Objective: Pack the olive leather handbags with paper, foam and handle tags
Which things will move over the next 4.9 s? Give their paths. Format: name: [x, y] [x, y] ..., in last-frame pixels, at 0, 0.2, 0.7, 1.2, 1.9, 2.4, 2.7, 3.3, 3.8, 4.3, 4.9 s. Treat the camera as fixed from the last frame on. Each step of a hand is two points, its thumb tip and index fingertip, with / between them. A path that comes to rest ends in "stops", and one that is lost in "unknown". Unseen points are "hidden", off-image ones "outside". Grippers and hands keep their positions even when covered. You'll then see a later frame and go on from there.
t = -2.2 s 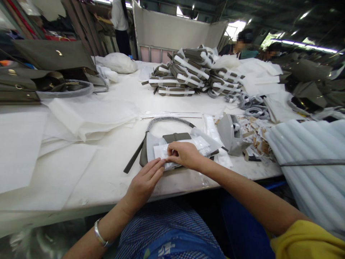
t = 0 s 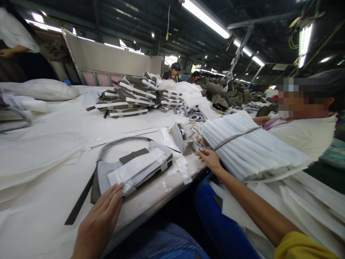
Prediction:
olive leather handbag wrapped in foam: [134, 170] [134, 170] [134, 170] [134, 170] [134, 170] [134, 170] [134, 170] [134, 170] [134, 170] [137, 168] [139, 164]
piece of clear tape: [196, 153] [201, 153] [174, 176] [129, 186] [124, 186] [121, 184] [123, 187] [125, 182] [124, 176] hidden hidden
left hand: [122, 202]/[125, 189] [121, 203]/[125, 189] [121, 199]/[125, 189] [119, 200]/[125, 190] [122, 197]/[123, 190] [123, 195]/[122, 193] [122, 195]/[123, 189] [123, 195]/[124, 189] [124, 194]/[120, 185] [122, 194]/[117, 178] [128, 186]/[126, 172]
right hand: [196, 152]/[197, 154] [203, 154]/[202, 154] [176, 182]/[179, 177] [130, 195]/[138, 186] [128, 190]/[129, 183] [128, 180]/[131, 181] [126, 182]/[125, 181] [123, 183]/[122, 172] [119, 166]/[117, 165] [135, 190]/[121, 173] [143, 181]/[138, 166]

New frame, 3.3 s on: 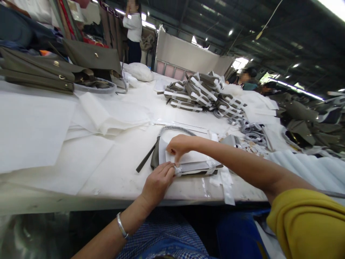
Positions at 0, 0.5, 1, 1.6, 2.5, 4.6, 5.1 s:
coiled strap in plastic wrap: hidden hidden hidden hidden hidden [241, 117] [215, 114]
left hand: [175, 175]/[177, 171] [174, 175]/[176, 166] [172, 174]/[174, 159] [179, 170]/[181, 158] [181, 159]/[178, 152] unknown
right hand: [175, 165]/[176, 155] [177, 150]/[175, 148] [181, 177]/[177, 156] [190, 174]/[192, 159] [193, 173]/[191, 161] [225, 120]/[226, 118] [213, 115]/[214, 114]

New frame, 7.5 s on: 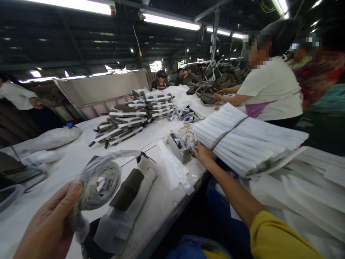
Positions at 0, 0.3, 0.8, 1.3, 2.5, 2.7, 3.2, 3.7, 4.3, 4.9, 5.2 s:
olive leather handbag wrapped in foam: [123, 209] [121, 209] [118, 211] [113, 216] [108, 224] [107, 222] [107, 225] [99, 232] [101, 237] [109, 224] [110, 222]
coiled strap in plastic wrap: [99, 184] [99, 184] [96, 186] [94, 188] [103, 185] [102, 183] [103, 183] [96, 189] [88, 199] [99, 190] [94, 188]
tan cardboard strip: [192, 147] [196, 147] [162, 186] [158, 186] [103, 186] [108, 186] [101, 185] [109, 190] [106, 197] [104, 196] [100, 189]
left hand: [91, 184]/[91, 174] [87, 182]/[90, 174] [89, 183]/[93, 175] [87, 183]/[94, 178] [99, 191]/[106, 178] [100, 190]/[107, 181] [95, 186]/[72, 173] [95, 193]/[102, 181] [87, 201]/[96, 183] [103, 198]/[101, 188] [103, 198]/[101, 196]
right hand: [194, 151]/[195, 152] [199, 149]/[198, 146] [170, 190]/[167, 189] [163, 190]/[163, 186] [108, 190]/[107, 185] [106, 186]/[103, 187] [99, 187]/[100, 192] [120, 176]/[111, 185] [120, 199]/[107, 190] [107, 193]/[105, 190] [108, 185]/[111, 195]

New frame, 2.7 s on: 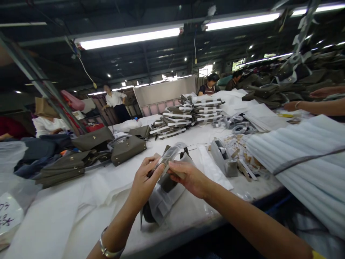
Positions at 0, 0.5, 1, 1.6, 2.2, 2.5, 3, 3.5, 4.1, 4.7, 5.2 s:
olive leather handbag wrapped in foam: [164, 191] [162, 193] [160, 194] [162, 197] [166, 193] [167, 191] [167, 193] [175, 189] [172, 188] [172, 187] [168, 190]
coiled strap in plastic wrap: [168, 161] [167, 161] [165, 163] [163, 167] [167, 165] [165, 162] [166, 161] [170, 163] [160, 162] [162, 162] [165, 162]
tan cardboard strip: [169, 165] [164, 164] [169, 169] [167, 172] [165, 171] [163, 166] [162, 167] [167, 168] [160, 167] [160, 168] [165, 168]
piece of clear tape: hidden hidden hidden hidden hidden hidden hidden hidden [226, 155] [234, 177] [178, 171]
left hand: [163, 166]/[166, 162] [161, 162]/[146, 150] [162, 167]/[163, 161] [159, 169]/[160, 161] [165, 173]/[162, 165] [165, 172]/[162, 171] [161, 172]/[160, 163] [165, 176]/[161, 162] [162, 170]/[157, 165] [162, 169]/[157, 165] [166, 171]/[163, 166]
right hand: [169, 165]/[165, 165] [165, 164]/[164, 167] [178, 162]/[170, 166] [176, 178]/[167, 168] [169, 170]/[166, 168] [169, 165]/[168, 174] [166, 167]/[170, 173] [169, 169]/[167, 167] [227, 155]/[227, 158] [235, 170]/[236, 174] [183, 172]/[181, 174]

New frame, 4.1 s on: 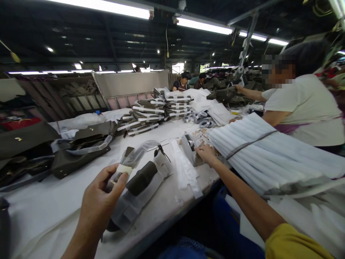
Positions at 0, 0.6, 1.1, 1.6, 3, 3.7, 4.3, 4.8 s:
olive leather handbag wrapped in foam: [139, 191] [139, 190] [135, 194] [134, 196] hidden [135, 191] stops
coiled strap in plastic wrap: [125, 164] [126, 163] [130, 163] [128, 166] hidden [135, 170] stops
tan cardboard strip: [124, 170] [124, 170] [130, 170] [131, 172] hidden [131, 164] stops
brown hang tag with white string: hidden hidden hidden hidden hidden [197, 134] [186, 145] [166, 169]
piece of clear tape: [194, 147] [200, 166] [146, 171] [132, 172] hidden hidden hidden hidden
left hand: [126, 173]/[120, 168] [126, 171]/[122, 167] [132, 173]/[129, 168] [133, 178]/[129, 169] unknown
right hand: [195, 147]/[195, 150] [200, 160]/[202, 163] [150, 172]/[149, 174] [136, 173]/[141, 178] [205, 144]/[201, 141] [197, 131]/[198, 130] [179, 134]/[177, 133] [163, 181]/[160, 161]

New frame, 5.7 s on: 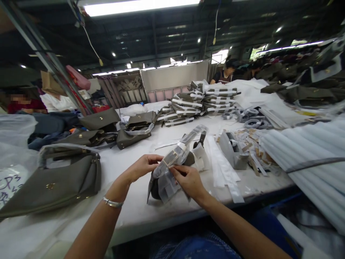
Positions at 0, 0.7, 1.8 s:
brown hang tag with white string: [182, 184] [164, 183] [151, 179]
left hand: [165, 167]/[170, 161] [136, 163]/[141, 156] [146, 177]/[148, 163]
right hand: [171, 169]/[168, 170] [168, 185]/[163, 177] [160, 173]/[156, 161]

